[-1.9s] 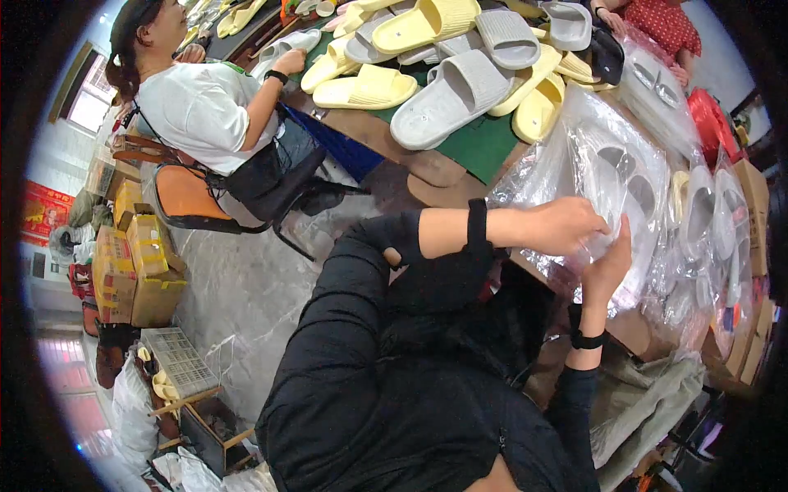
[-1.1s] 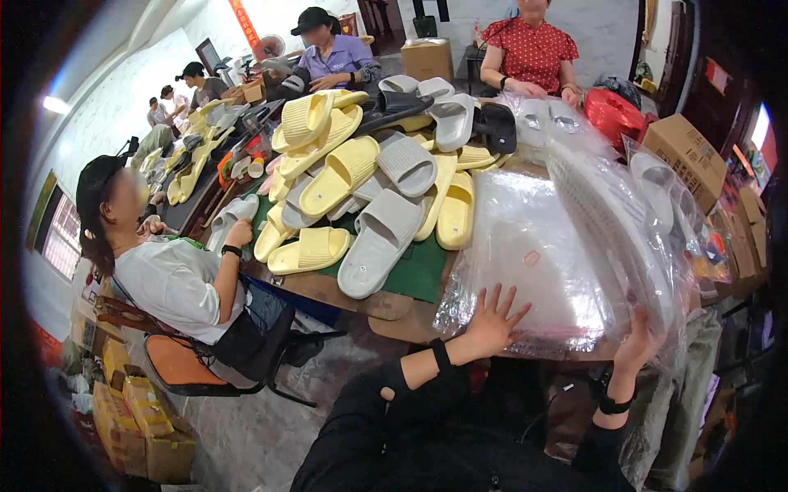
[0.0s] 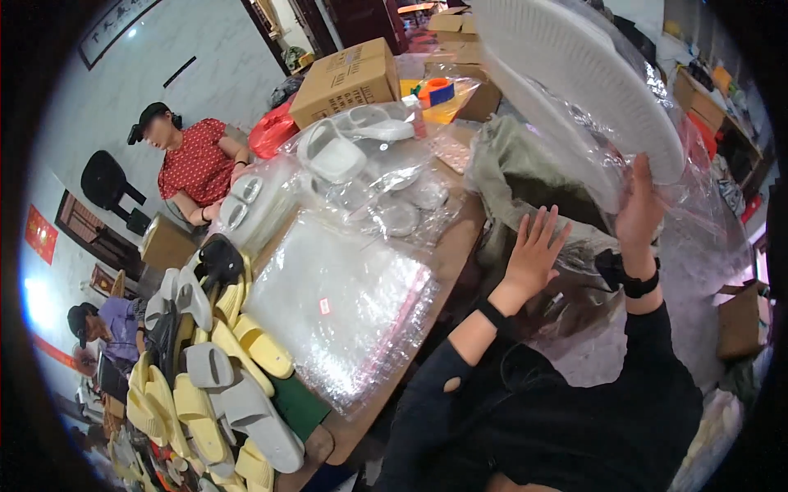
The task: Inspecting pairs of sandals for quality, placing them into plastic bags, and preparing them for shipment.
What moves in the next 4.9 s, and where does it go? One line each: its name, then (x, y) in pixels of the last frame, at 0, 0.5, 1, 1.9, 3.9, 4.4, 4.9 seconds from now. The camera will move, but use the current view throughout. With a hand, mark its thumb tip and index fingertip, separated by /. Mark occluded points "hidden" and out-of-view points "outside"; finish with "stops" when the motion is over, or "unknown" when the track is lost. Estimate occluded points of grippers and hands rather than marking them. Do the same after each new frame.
bagged pair of grey sandals: (579, 92) (567, 212) hidden hidden hidden hidden hidden
green woven sack: (542, 203) (539, 209) (546, 237) (528, 226) (423, 339) stops
left hand: (556, 270)/(572, 222) (530, 280)/(526, 277) (527, 281)/(521, 274) (521, 285)/(519, 281) unknown
right hand: (637, 164)/(642, 146) (587, 217)/(589, 190) (418, 219)/(357, 168) (395, 196)/(350, 178) (393, 195)/(356, 179) (395, 196)/(356, 176) (376, 180)/(354, 172)

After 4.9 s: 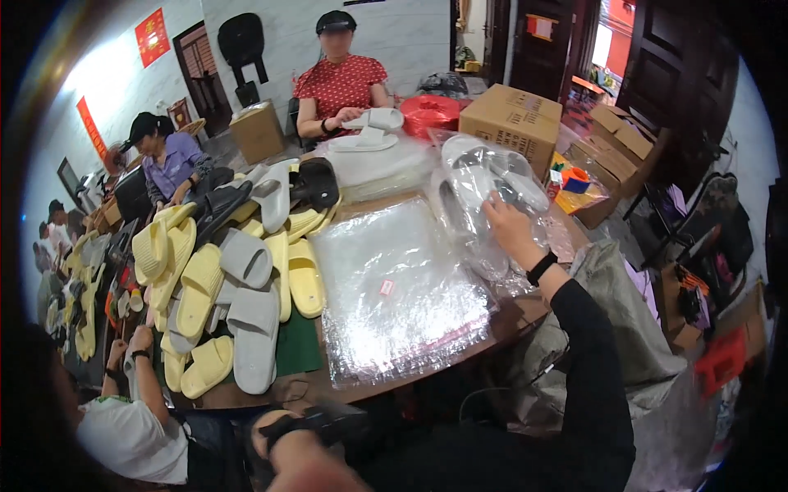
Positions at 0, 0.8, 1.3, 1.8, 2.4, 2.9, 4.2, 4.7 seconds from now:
bunch of bagged grey sandals: (490, 182) (508, 166) (634, 303) (596, 370) hidden hidden hidden hidden
bagged yellow and grey sandals: hidden (489, 226) (489, 226) (489, 226) (489, 226) (486, 225) (615, 309) (563, 353)
green woven sack: (609, 332) (599, 352) (585, 388) (605, 340) (616, 340) (612, 338) (586, 381) (606, 340)
right hand: (495, 221)/(484, 203) (564, 153)/(571, 126) (706, 308)/(706, 287) (614, 342)/(615, 317) (476, 310)/(470, 261) (506, 289)/(492, 261) (694, 299)/(687, 302) (582, 349)/(591, 335)

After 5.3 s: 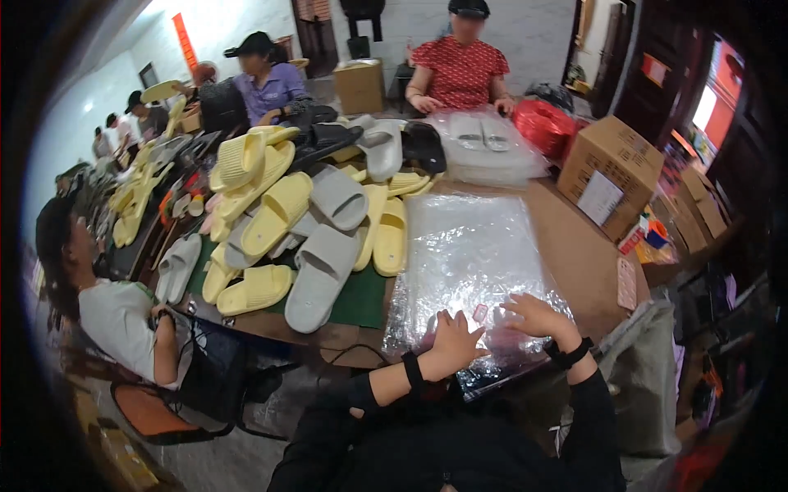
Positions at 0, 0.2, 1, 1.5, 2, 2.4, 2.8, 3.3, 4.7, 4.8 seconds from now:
pair of grey sandals: (327, 246) (327, 246) (327, 246) (327, 246) (327, 246) (327, 246) (346, 244) (348, 226) (479, 276) (505, 255)
left hand: (485, 352)/(480, 325) (465, 340)/(461, 309) (435, 307)/(445, 290) (449, 393)/(456, 356) (471, 381)/(469, 360) (369, 285)/(353, 257) (337, 255)/(312, 229) (349, 218)/(338, 199) (453, 251)/(461, 255) (471, 241)/(476, 242)
right hand: (506, 325)/(503, 304) (478, 322)/(484, 297) (375, 408)/(365, 368) (416, 307)/(393, 320) (391, 330)/(383, 315) (457, 322)/(456, 303) (441, 326)/(450, 300) (442, 326)/(449, 303) (441, 331)/(446, 307) (439, 326)/(444, 298)

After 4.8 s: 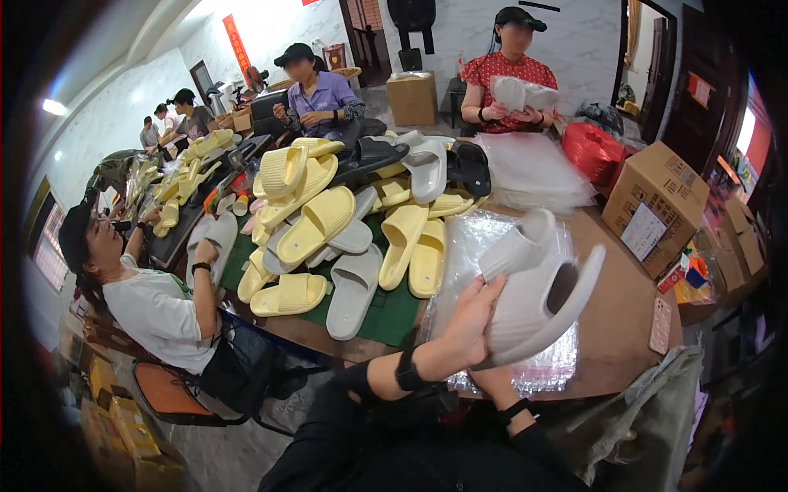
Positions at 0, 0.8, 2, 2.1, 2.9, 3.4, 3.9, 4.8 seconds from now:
pair of grey sandals: (536, 289) (519, 304) (533, 358) (528, 393) (528, 372) (535, 354) (530, 295) (507, 302)
clear plastic bag: hidden (498, 296) (493, 300) (492, 299) (485, 297) (487, 300) (515, 305) (509, 309)
left hand: (501, 274)/(506, 275) (472, 374)/(474, 364) (481, 373)/(485, 351) (489, 372)/(488, 343) (485, 337)/(490, 323) (499, 353)/(509, 337) (514, 390)/(531, 378) (481, 363)/(483, 331)
right hand: (461, 353)/(471, 326) (471, 364)/(474, 344) (546, 381)/(539, 358) (553, 416)/(537, 396) (546, 389)/(537, 373) (534, 383)/(534, 373) (518, 326)/(528, 318) (535, 366)/(540, 334)

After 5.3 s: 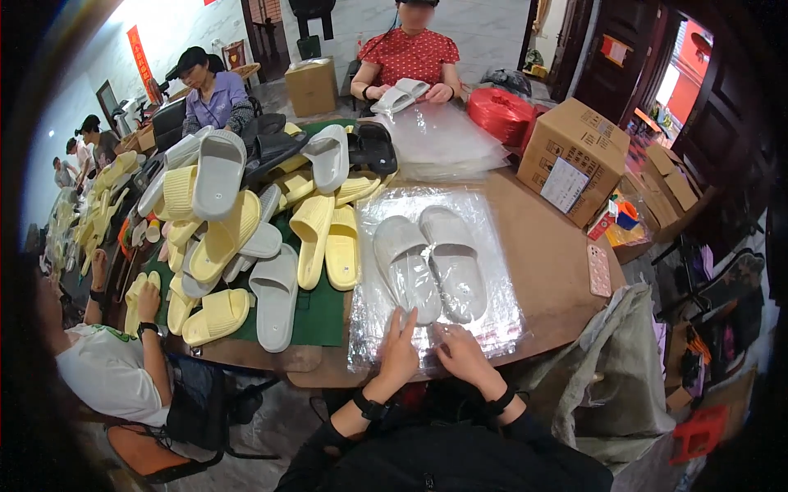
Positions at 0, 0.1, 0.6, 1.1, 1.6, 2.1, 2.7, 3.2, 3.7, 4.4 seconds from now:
pair of grey sandals: (431, 267) (428, 268) (439, 285) (500, 244) (523, 237) stops
clear plastic bag: (437, 277) (434, 277) (449, 297) (496, 253) (528, 255) stops
pair of grey sandals: (213, 170) (213, 170) (213, 170) (213, 170) (213, 170) (216, 153) (406, 221) (445, 251) (443, 256) (457, 257)
left hand: (407, 343)/(414, 310) (407, 345)/(412, 310) (443, 354)/(456, 320) (438, 356)/(433, 335) (303, 235)/(270, 212) (220, 190)/(197, 172) (373, 289)/(351, 246) (442, 294)/(426, 263) (478, 309)/(462, 277) (428, 334)/(432, 316)
right hand: (436, 344)/(434, 330) (434, 346)/(434, 334) (466, 329)/(443, 333) (520, 280)/(517, 271) (431, 326)/(429, 305) (408, 344)/(411, 319) (412, 344)/(415, 318) (406, 347)/(410, 322) (442, 351)/(447, 328) (484, 258)/(481, 241)

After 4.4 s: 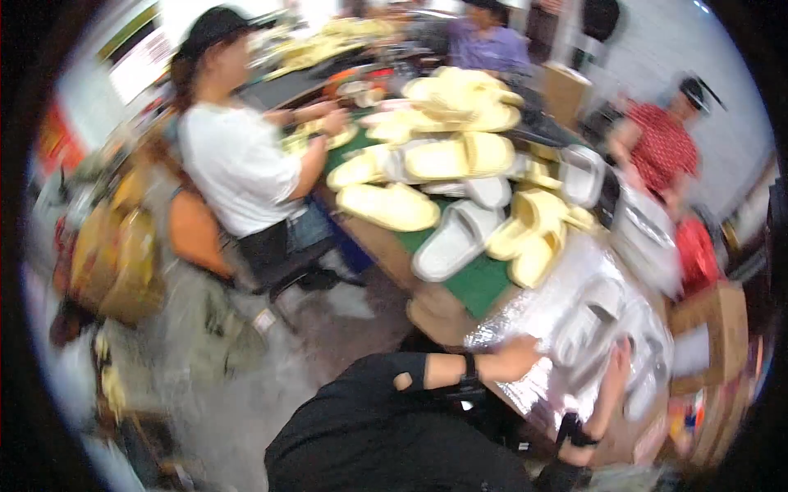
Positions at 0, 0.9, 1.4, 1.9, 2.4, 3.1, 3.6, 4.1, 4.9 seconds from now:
pair of grey sandals: (600, 332) (597, 332) (540, 398) (533, 410) (534, 407) (561, 400) (550, 394) (606, 308) (596, 409)
clear plastic bag: (566, 338) (566, 338) (594, 317) (583, 319) (584, 317) (590, 313) (587, 310) (561, 314) (569, 321)
left hand: (529, 367)/(543, 357) (517, 364)/(535, 346) (531, 347)/(542, 341) (542, 335)/(551, 325) (551, 330)/(559, 322) (569, 324)/(579, 314) (562, 324)/(569, 313) (595, 365)/(596, 356) (579, 358)/(593, 335)
right hand: (615, 350)/(622, 337) (589, 316)/(602, 319) (559, 436)/(554, 401) (551, 448)/(548, 413) (554, 441)/(549, 407) (566, 414)/(569, 410) (550, 410)/(557, 414) (561, 374)/(569, 375) (241, 243)/(280, 212)

